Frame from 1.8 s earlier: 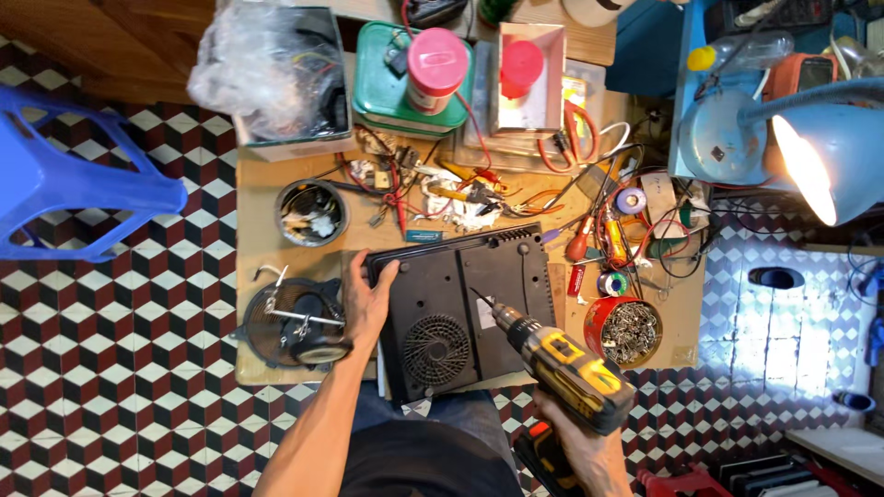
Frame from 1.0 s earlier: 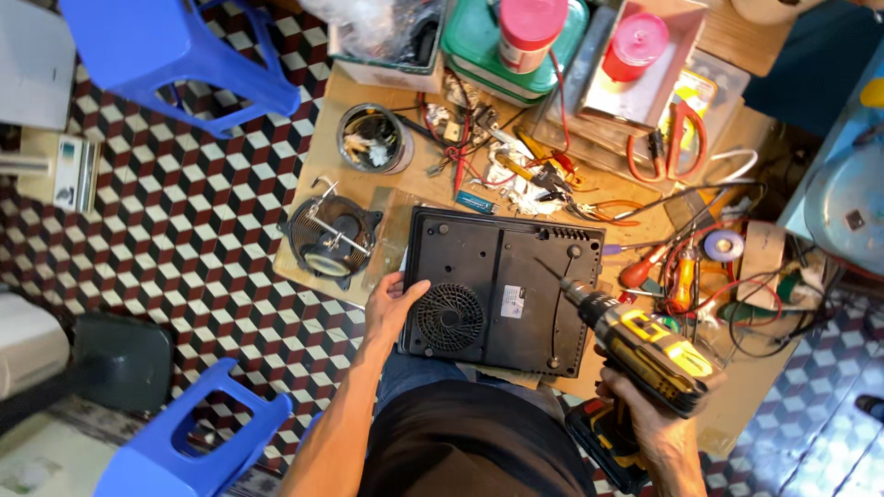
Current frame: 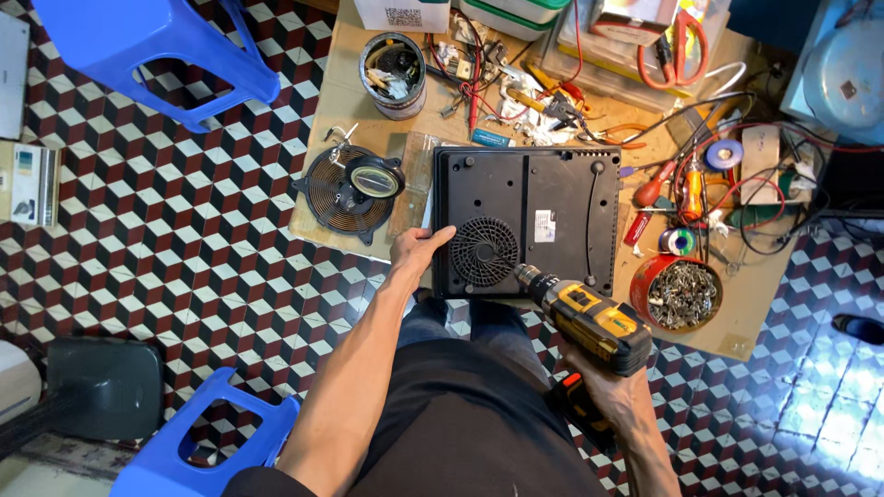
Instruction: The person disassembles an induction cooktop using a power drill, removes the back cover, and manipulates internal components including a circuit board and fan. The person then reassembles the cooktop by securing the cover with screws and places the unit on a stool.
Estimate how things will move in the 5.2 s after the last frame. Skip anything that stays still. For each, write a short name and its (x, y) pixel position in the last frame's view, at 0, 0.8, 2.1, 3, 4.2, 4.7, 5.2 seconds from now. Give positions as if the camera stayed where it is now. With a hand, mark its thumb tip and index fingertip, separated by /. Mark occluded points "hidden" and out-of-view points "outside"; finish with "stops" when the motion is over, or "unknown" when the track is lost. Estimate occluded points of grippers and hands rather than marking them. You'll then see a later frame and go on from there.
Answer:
yellow and black cordless drill: (594, 326) (740, 362) (713, 265) stops
black induction cooktop body: (525, 224) (523, 216) (521, 211) (539, 212) (532, 217) (511, 217) (501, 217)
left hand: (453, 231)/(430, 235) (453, 228)/(433, 216) (456, 208)/(425, 212) (484, 194)/(448, 203) (449, 207)/(448, 207) (439, 225)/(433, 225) (437, 235)/(414, 234)
right hand: (568, 349)/(570, 333) (711, 361)/(720, 338) (695, 282)/(697, 279) (620, 202)/(595, 212) (633, 209)/(617, 210) (614, 183)/(579, 197) (719, 288)/(712, 296)

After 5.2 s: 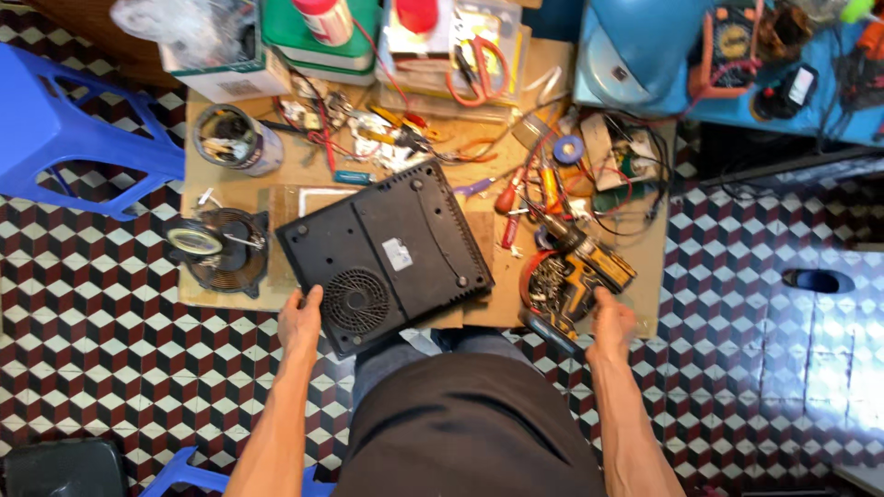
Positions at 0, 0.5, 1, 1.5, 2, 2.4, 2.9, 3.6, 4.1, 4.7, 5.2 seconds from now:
yellow and black cordless drill: (591, 268) (606, 279) (577, 309) (536, 297) (526, 287) (520, 287) (525, 294) (532, 301) (579, 322) (691, 358) (645, 320)
left hand: (318, 288)/(303, 291) (459, 303)/(439, 257) (466, 299)/(447, 248) (469, 296)/(447, 246) (470, 295)/(447, 245) (470, 293)/(448, 243) (471, 293)/(447, 242) (470, 294)/(448, 244) (489, 294)/(490, 273) (530, 273)/(520, 270) (428, 249)/(429, 241)
right hand: (600, 285)/(600, 293) (572, 305)/(584, 301) (554, 335)/(564, 309) (526, 322)/(536, 305) (532, 309)/(524, 272) (512, 311)/(525, 286) (510, 316)/(524, 298) (518, 327)/(531, 311) (547, 355)/(560, 324) (686, 343)/(680, 334) (626, 307)/(614, 313)

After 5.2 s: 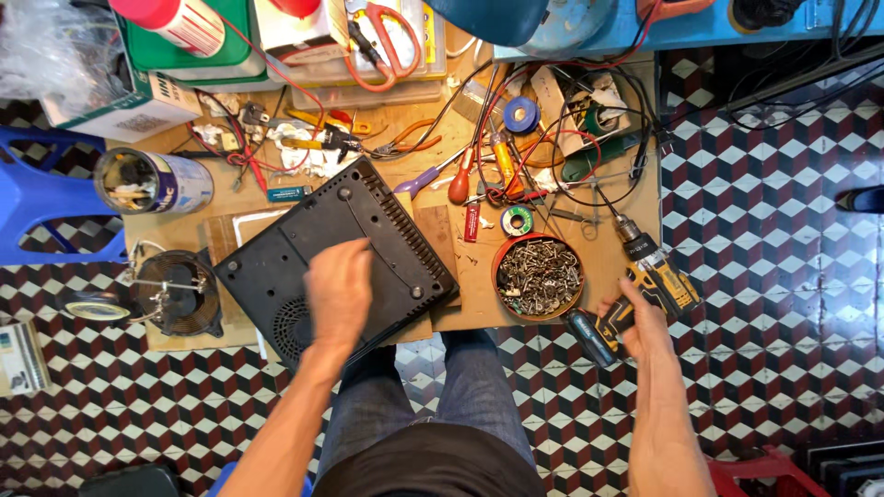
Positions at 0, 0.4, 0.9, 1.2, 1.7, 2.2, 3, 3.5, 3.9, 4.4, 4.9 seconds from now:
yellow and black cordless drill: (652, 287) (635, 279) stops
black induction cooktop body: (336, 265) (346, 271) (366, 272) (365, 284) (292, 238) (310, 227) (422, 277) (351, 256) (343, 255) stops
black cooktop top cover: hidden hidden hidden hidden (212, 229) (250, 239) (411, 274) (337, 253) (327, 253) (405, 203) (423, 243)
left hand: (364, 259)/(364, 248) (239, 259)/(215, 244) (273, 258)/(251, 240) (265, 299)/(264, 290) (174, 332)/(153, 287) (258, 355)/(216, 295) (331, 258)/(321, 251) (270, 266)/(265, 261) (245, 280)/(229, 257) (377, 318)/(369, 258) (404, 404)/(408, 359)
right hand: (626, 275)/(617, 282) (623, 317)/(640, 323) (404, 313)/(408, 323) (423, 298)/(423, 297) (349, 244)/(341, 239) (255, 289)/(296, 241) (458, 296)/(452, 284) (387, 261)/(412, 243) (399, 250)/(424, 236) (440, 251)/(451, 271) (441, 283)/(453, 255)

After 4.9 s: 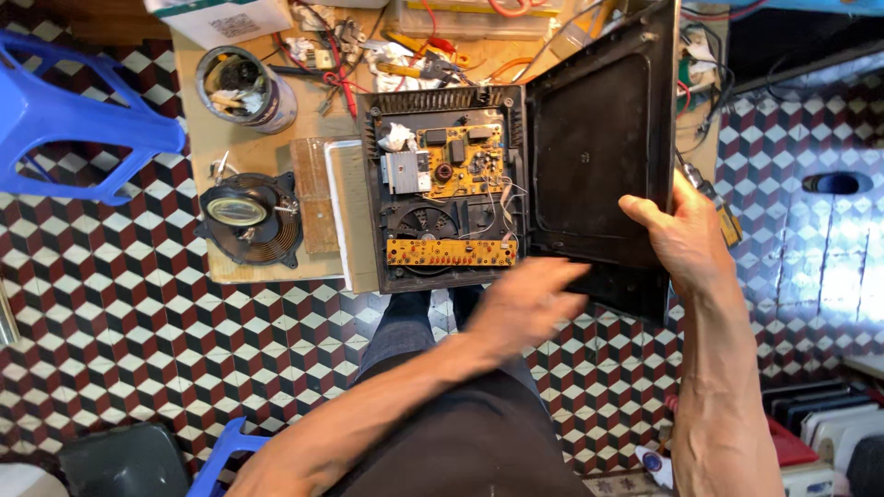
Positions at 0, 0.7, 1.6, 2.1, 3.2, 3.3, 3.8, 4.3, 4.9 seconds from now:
black cooktop top cover: (601, 163) (599, 183) (600, 183) (601, 188) (592, 175) (591, 174) (588, 169) (587, 167) (585, 161)
left hand: (570, 307)/(572, 269) (438, 272)/(449, 239) (444, 283)/(454, 252) (440, 280)/(455, 254) (426, 285)/(449, 250) (429, 284)/(448, 250) (456, 315)/(454, 274) (454, 314)/(451, 271) (653, 301)/(584, 226)
right hand: (625, 197)/(626, 176) (638, 215)/(633, 202) (644, 216)/(640, 198) (643, 214)/(640, 200) (626, 198)/(623, 188) (626, 198)/(623, 189) (624, 197)/(628, 196) (620, 196)/(621, 188) (612, 179)/(618, 175)

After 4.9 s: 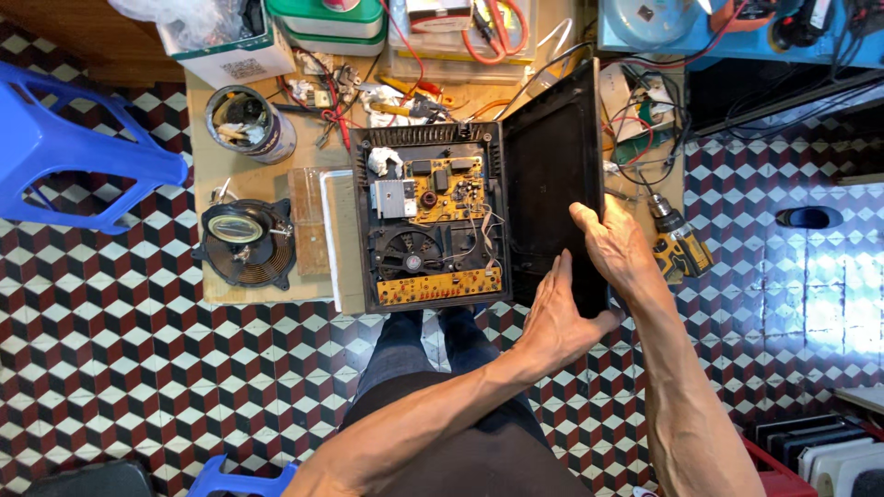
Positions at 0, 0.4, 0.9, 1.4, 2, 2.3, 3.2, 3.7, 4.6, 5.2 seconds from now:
black cooktop top cover: (555, 191) (556, 200) (555, 198) (557, 197) (553, 204) (552, 203) (550, 210) stops
long narrow control circuit board: (439, 286) (439, 286) (439, 286) (439, 286) (445, 290) (444, 289) (444, 264) (446, 288) stops
left hand: (621, 317)/(558, 251) (494, 265)/(493, 238) (483, 252)/(487, 233) (474, 253)/(484, 228) (431, 310)/(438, 278) (429, 308)/(437, 276) (419, 292)/(422, 260) (424, 306)/(435, 273) (418, 303)/(442, 280) (426, 307)/(441, 279)
right hand: (579, 206)/(586, 204) (581, 218)/(581, 212) (581, 222)/(582, 216) stops

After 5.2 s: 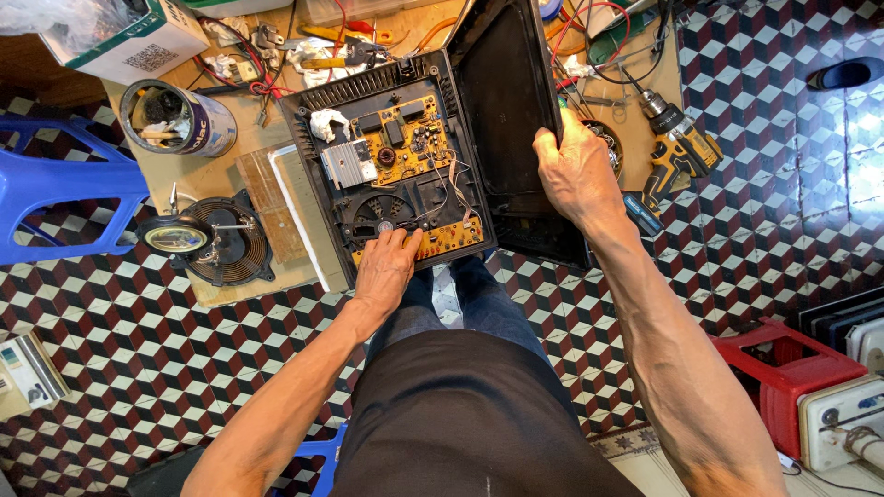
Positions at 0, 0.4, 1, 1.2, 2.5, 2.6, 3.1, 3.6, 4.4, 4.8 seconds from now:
black cooktop top cover: (508, 127) (508, 120) (513, 116) (512, 118) (510, 110) (511, 109) (557, 125) (564, 116) (542, 95) (540, 98)
long narrow control circuit board: (427, 243) (425, 238) (425, 238) (425, 238) (421, 237) (421, 236) (416, 232) (397, 213) (509, 189) (524, 180)
left hand: (409, 260)/(418, 228) (409, 260)/(418, 226) (407, 252)/(417, 222) (406, 253)/(416, 223) (401, 257)/(396, 229) (400, 260)/(395, 234) (378, 262)/(371, 239) (363, 215)/(361, 197) (618, 185)/(603, 148) (456, 224)/(443, 218)
right hand: (545, 130)/(549, 128) (545, 125)/(548, 131) (551, 125)/(552, 128) (551, 126)/(552, 135) (544, 124)/(548, 129) (549, 124)/(552, 124) (606, 138)/(614, 142) (619, 124)/(625, 125) (603, 95)/(595, 101) (595, 105)/(583, 102)

